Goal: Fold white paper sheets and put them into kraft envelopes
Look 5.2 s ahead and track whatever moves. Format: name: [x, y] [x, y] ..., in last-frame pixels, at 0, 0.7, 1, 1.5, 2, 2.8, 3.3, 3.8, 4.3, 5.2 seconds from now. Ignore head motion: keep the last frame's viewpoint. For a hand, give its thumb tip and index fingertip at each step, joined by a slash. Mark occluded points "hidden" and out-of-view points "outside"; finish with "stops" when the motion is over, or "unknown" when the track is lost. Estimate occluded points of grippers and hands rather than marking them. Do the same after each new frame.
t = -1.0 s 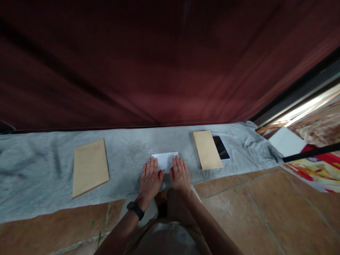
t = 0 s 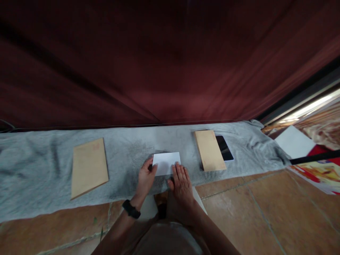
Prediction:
left hand: [156, 165]/[156, 159] [155, 167]/[152, 156] [155, 166]/[153, 154] [162, 170]/[161, 159] [162, 170]/[160, 159] [162, 170]/[159, 159] [163, 171]/[159, 160] [161, 168]/[160, 158] [160, 163]/[159, 154] [154, 175]/[162, 173]
right hand: [170, 180]/[173, 167] [168, 173]/[168, 164] [165, 171]/[165, 161] [169, 169]/[169, 159] [176, 160]/[173, 151] [175, 161]/[172, 155] [177, 163]/[177, 153] [169, 169]/[169, 159] [173, 163]/[171, 151] [180, 172]/[174, 169]

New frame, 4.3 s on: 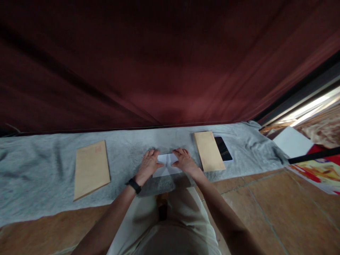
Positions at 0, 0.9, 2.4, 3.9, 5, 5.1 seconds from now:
left hand: [161, 164]/[160, 155] [155, 176]/[162, 173] [164, 174]/[155, 163] [176, 180]/[171, 167] [162, 174]/[159, 165] [160, 172]/[157, 163]
right hand: [173, 164]/[172, 153] [181, 173]/[174, 170] [174, 170]/[178, 159] [169, 183]/[165, 172] [165, 183]/[167, 168] [165, 183]/[167, 168]

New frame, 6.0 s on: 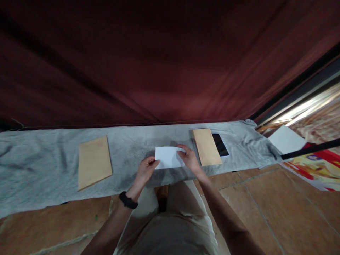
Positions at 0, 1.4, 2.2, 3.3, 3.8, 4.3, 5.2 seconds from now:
left hand: [160, 161]/[159, 163] [166, 164]/[160, 154] [158, 167]/[154, 156] [161, 169]/[161, 160] stops
right hand: [179, 151]/[176, 147] [175, 161]/[176, 151] [171, 167]/[172, 155] [166, 166]/[165, 157] [175, 162]/[176, 152] [166, 167]/[165, 157] [181, 156]/[180, 152]

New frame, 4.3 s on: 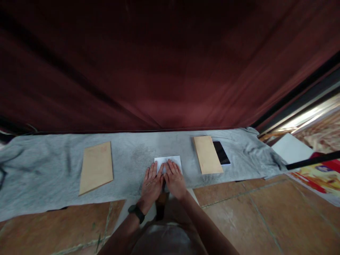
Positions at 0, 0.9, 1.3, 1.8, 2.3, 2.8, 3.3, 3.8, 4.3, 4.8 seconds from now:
left hand: [161, 176]/[162, 165] [163, 176]/[161, 164] [163, 176]/[160, 165] [171, 181]/[167, 167] [168, 180]/[165, 168] [168, 180]/[165, 168] [157, 164]/[158, 163] [158, 163]/[158, 164] [159, 165]/[159, 169] [163, 170]/[161, 173]
right hand: [167, 173]/[166, 163] [181, 162]/[180, 158] [171, 170]/[173, 160] [176, 169]/[177, 159] [179, 161]/[181, 159] [177, 162]/[178, 160] [178, 167]/[177, 166] [180, 166]/[178, 165] [181, 164]/[179, 164] [173, 170]/[172, 161]

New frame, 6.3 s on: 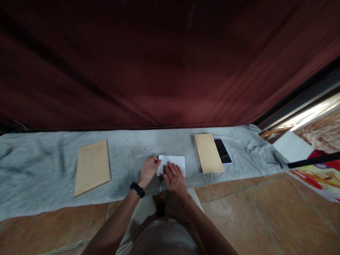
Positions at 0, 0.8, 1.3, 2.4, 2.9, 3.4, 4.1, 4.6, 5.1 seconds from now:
folded white paper sheet: [172, 165] [170, 165] [171, 164] [172, 164] [172, 163] [174, 161] [178, 159] stops
kraft envelope with red stamp box: [92, 166] [92, 166] [92, 166] [92, 166] [93, 165] [116, 164] [151, 164] [148, 169] [155, 173]
left hand: [160, 161]/[159, 165] [167, 188]/[164, 174] [166, 172]/[163, 161] [128, 166]/[117, 157] [95, 171]/[77, 169] unknown
right hand: [165, 175]/[164, 166] [172, 171]/[174, 159] [172, 170]/[174, 160] [183, 162]/[184, 166] [184, 162]/[184, 165] [185, 161]/[188, 154] [171, 168]/[168, 167] [167, 173]/[165, 171] [168, 183]/[169, 176]

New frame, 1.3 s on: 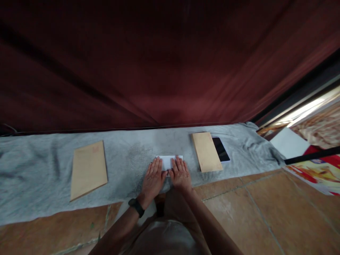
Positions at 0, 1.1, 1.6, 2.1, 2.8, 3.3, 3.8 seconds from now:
folded white paper sheet: [169, 164] [171, 164] [170, 164] [173, 161] [176, 160] stops
kraft envelope with red stamp box: [89, 169] [89, 169] [89, 167] [114, 166] [149, 165] [146, 171] [153, 174]
left hand: [165, 172]/[162, 161] [126, 167]/[114, 159] [91, 173]/[73, 172] unknown
right hand: [170, 170]/[173, 160] [182, 162]/[183, 166] [183, 162]/[183, 165] [184, 161]/[186, 154] [169, 168]/[167, 167] [165, 174]/[163, 172] [167, 184]/[167, 176]

